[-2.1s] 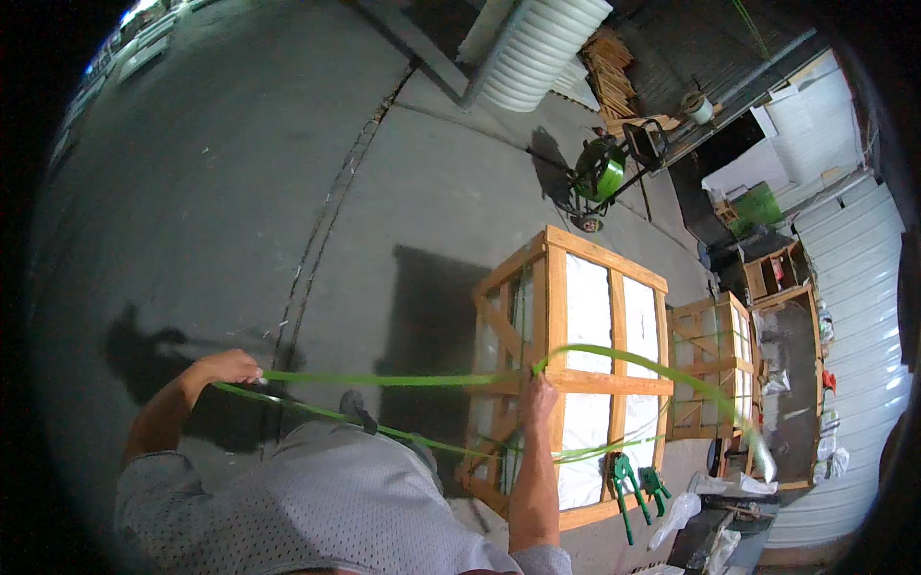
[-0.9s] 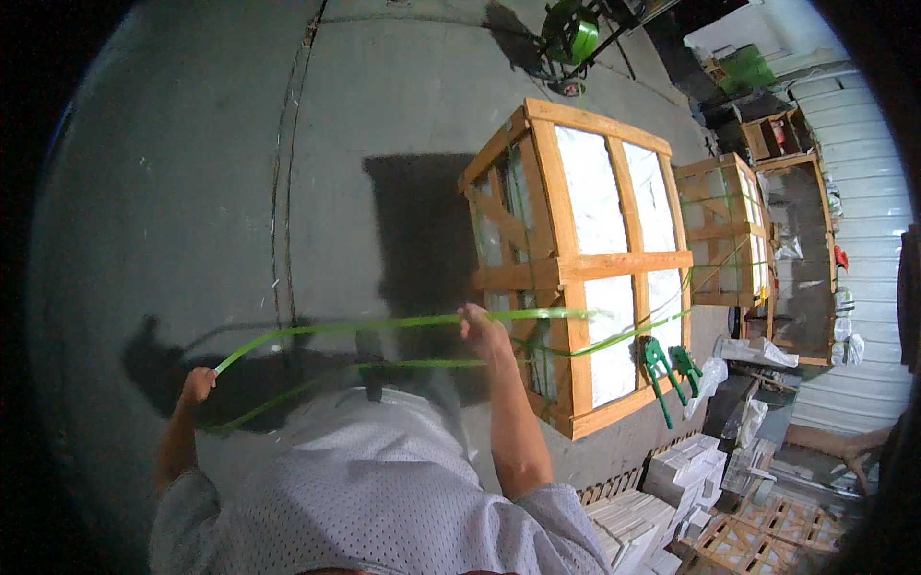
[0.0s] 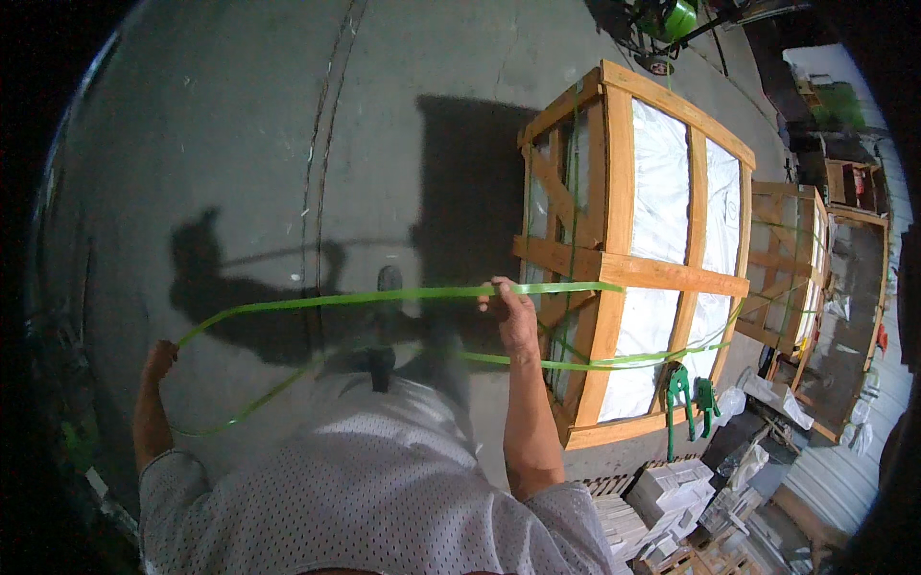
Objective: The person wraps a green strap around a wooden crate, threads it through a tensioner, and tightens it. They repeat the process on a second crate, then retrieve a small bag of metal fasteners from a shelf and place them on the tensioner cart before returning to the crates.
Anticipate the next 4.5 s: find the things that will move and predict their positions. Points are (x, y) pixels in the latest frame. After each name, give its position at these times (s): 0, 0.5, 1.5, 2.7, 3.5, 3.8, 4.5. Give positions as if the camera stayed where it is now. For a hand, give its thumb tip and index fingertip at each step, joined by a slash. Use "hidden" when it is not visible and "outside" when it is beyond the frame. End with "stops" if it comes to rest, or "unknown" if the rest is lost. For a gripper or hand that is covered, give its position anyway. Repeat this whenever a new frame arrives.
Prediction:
green plastic strap: (345, 299) (336, 268) (341, 167) (386, 185) (478, 196) (464, 221) (481, 239)
left hand: (171, 356)/(172, 354) (165, 318)/(164, 318) (165, 250)/(169, 254) (438, 189)/(434, 192) (459, 202)/(456, 207) (450, 230)/(445, 235) (487, 190)/(486, 197)
right hand: (505, 285)/(496, 279) (516, 257)/(512, 255) (472, 175)/(461, 177) (456, 187)/(444, 194) (465, 192)/(455, 197) (501, 196)/(498, 207) (511, 269)/(508, 268)

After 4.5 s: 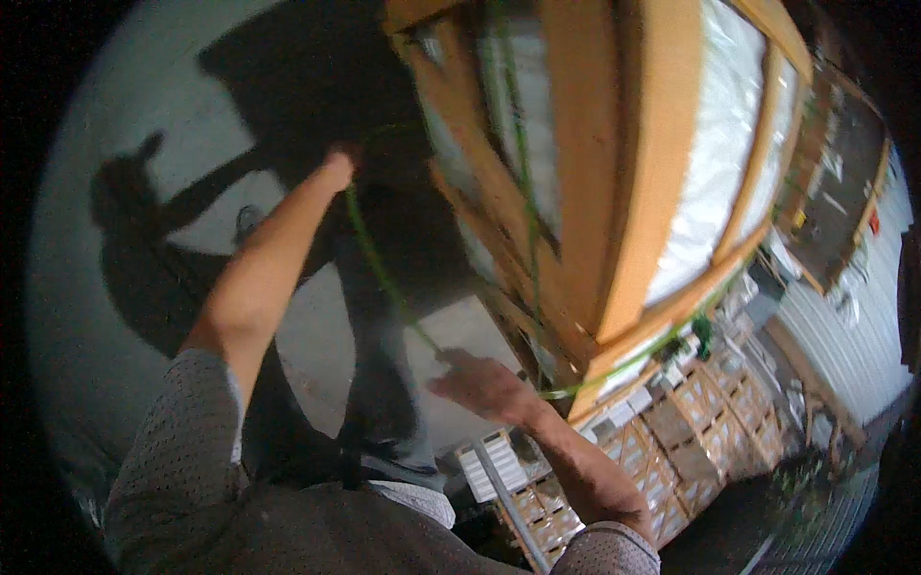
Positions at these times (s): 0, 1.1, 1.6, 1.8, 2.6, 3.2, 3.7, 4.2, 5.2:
green plastic strap: (381, 273) (673, 298) (742, 253) (763, 223) (700, 197) (796, 324) stops
left hand: (359, 143)/(362, 152) (181, 352)/(176, 342) (115, 284)/(115, 278) unknown
right hand: (448, 389)/(442, 367) (648, 287)/(666, 264) (642, 223)/(644, 225) (653, 216)/(659, 219) (578, 141)/(571, 153) (707, 31)/(691, 55) (764, 21)/(749, 23) (789, 91)/(777, 94) (772, 75)/(761, 64)

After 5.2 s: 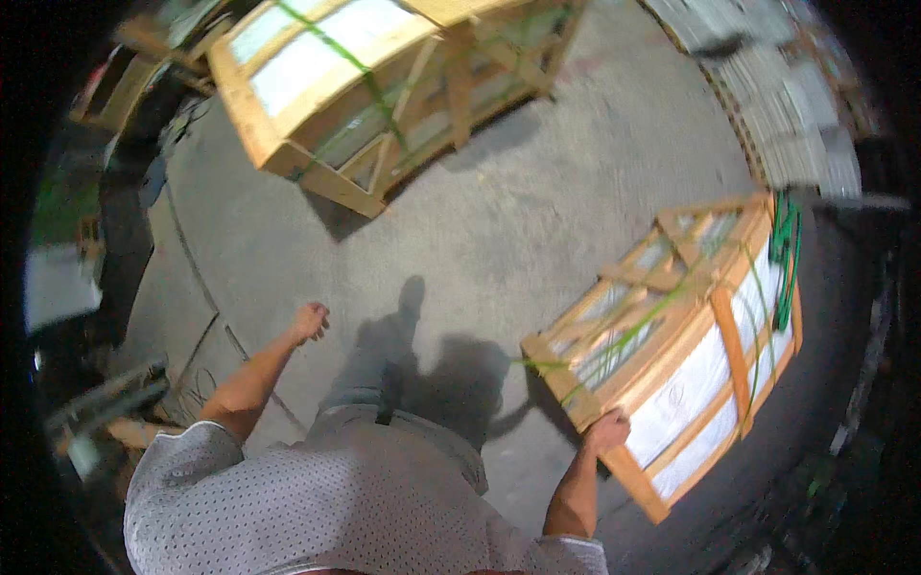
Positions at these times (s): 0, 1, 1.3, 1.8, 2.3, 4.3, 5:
green plastic strap: (655, 312) (500, 291) (504, 286) (589, 286) (747, 311) (713, 395) (741, 380)
left hand: (329, 311)/(330, 315) (463, 314)/(459, 313) (469, 305)/(469, 302) (538, 298)/(535, 305) (650, 298)/(648, 308) (702, 379)/(682, 381) (699, 335)/(684, 332)
right hand: (618, 407)/(618, 416) (611, 454)/(631, 437) (603, 434)/(629, 430) (611, 410)/(611, 418) (601, 402)/(602, 408) (671, 365)/(659, 355) (746, 297)/(736, 291)

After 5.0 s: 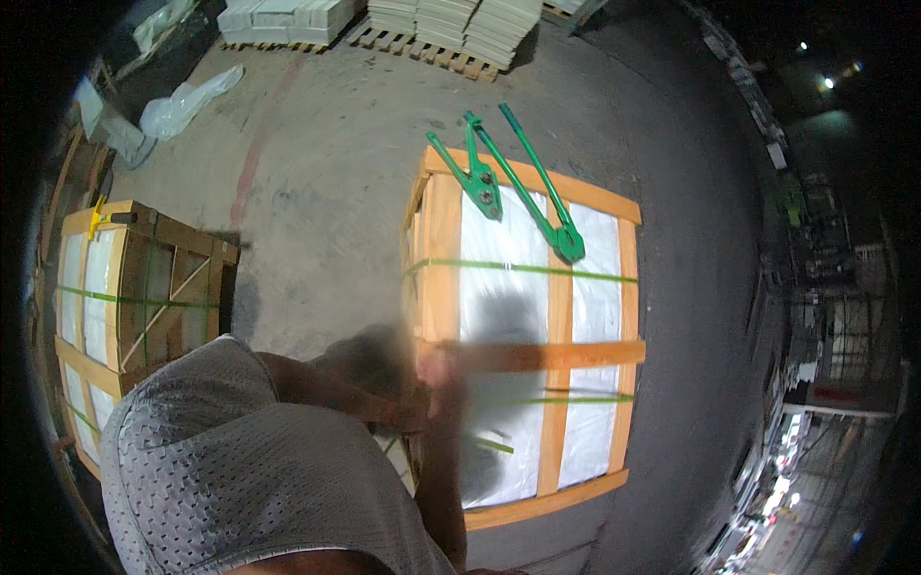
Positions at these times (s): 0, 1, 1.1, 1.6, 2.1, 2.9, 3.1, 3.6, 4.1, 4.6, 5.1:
green plastic strap: (540, 401) (539, 391) (541, 394) (535, 384) (536, 424) (533, 418) (531, 421) (512, 422) (507, 427) (508, 421) (510, 420)
green strap tensioner: (478, 185) (481, 199) (479, 212) (517, 476) (501, 521) (495, 517) (499, 524) (441, 483) (432, 473) stops
left hand: (433, 426)/(422, 429) (435, 417)/(423, 427) (431, 421)/(418, 430) (419, 423)/(411, 428) (434, 460)/(423, 465) (441, 444)/(436, 449) (434, 447)/(428, 450) (413, 434)/(404, 437) (413, 430)/(402, 424) (417, 426)/(405, 422) (419, 425)/(407, 415)
right hand: (440, 358)/(430, 356) (475, 209)/(472, 213) (482, 232)/(480, 238) (492, 505)/(483, 498) (492, 522)/(483, 527) (465, 512)/(459, 515) (472, 516)/(466, 514) (404, 479)/(394, 478) (397, 468)/(385, 470) stops

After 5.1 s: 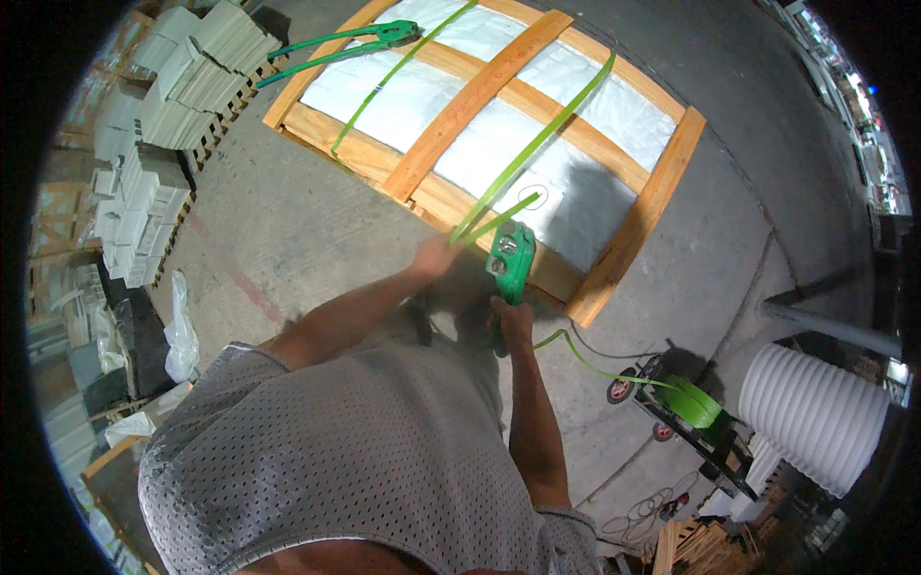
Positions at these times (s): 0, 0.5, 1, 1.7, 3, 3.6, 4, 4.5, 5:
green plastic strap: (521, 158) (531, 164) (531, 165) (507, 147) (606, 173) (581, 147) (563, 129) (564, 146) (554, 148)
green strap tensioner: (511, 264) (507, 262) (503, 259) (515, 242) stops
left hand: (463, 243)/(453, 249) (470, 263)/(466, 268) (480, 270)/(476, 277) (468, 261)/(466, 265) (502, 293)/(494, 301) (561, 174)/(569, 189) (539, 153)/(540, 165) (511, 193)/(512, 204) (486, 229)/(485, 242)
right hand: (494, 301)/(497, 309) (481, 301)/(493, 304) (478, 283)/(483, 296) (485, 269)/(490, 282) (564, 209)/(554, 208) (502, 270)/(489, 270) (499, 338)/(496, 344) (506, 336)/(499, 341) (484, 273)/(490, 263)

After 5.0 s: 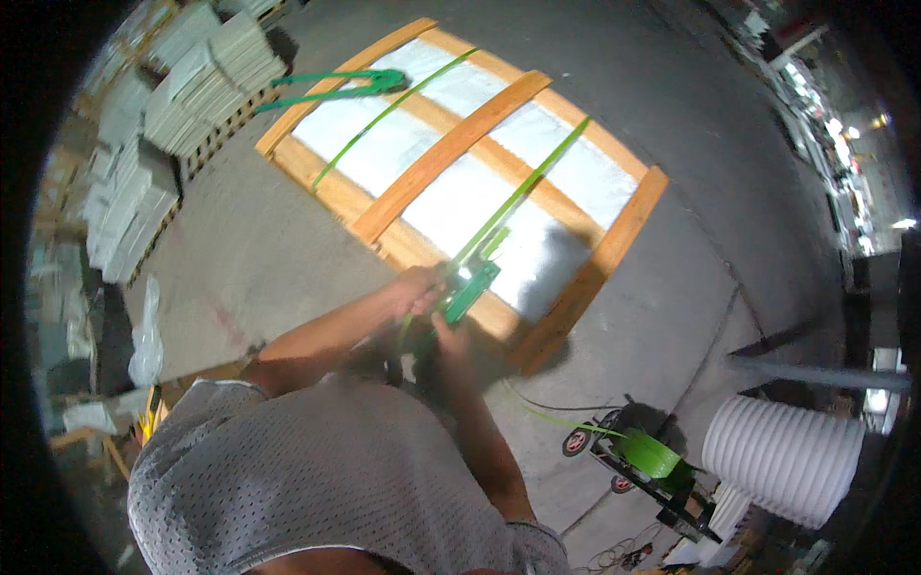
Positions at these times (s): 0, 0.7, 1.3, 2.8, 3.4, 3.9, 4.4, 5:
green plastic strap: (511, 203) (464, 212) (453, 203) (475, 225) (520, 187) (543, 179) (531, 200) (514, 218)
left hand: (442, 275)/(440, 287) (418, 258)/(416, 274) (415, 244)/(416, 258) (419, 307)/(422, 314) (461, 245)/(458, 262) (514, 202)/(507, 218) (459, 275)/(450, 291) (424, 315)/(427, 332)
right hand: (437, 317)/(445, 308) (456, 303)/(461, 315) (470, 303)/(474, 314) (457, 302)/(466, 311) (445, 296)/(454, 309) (441, 305)/(448, 316) (447, 299)/(451, 311) (448, 300)/(453, 314)

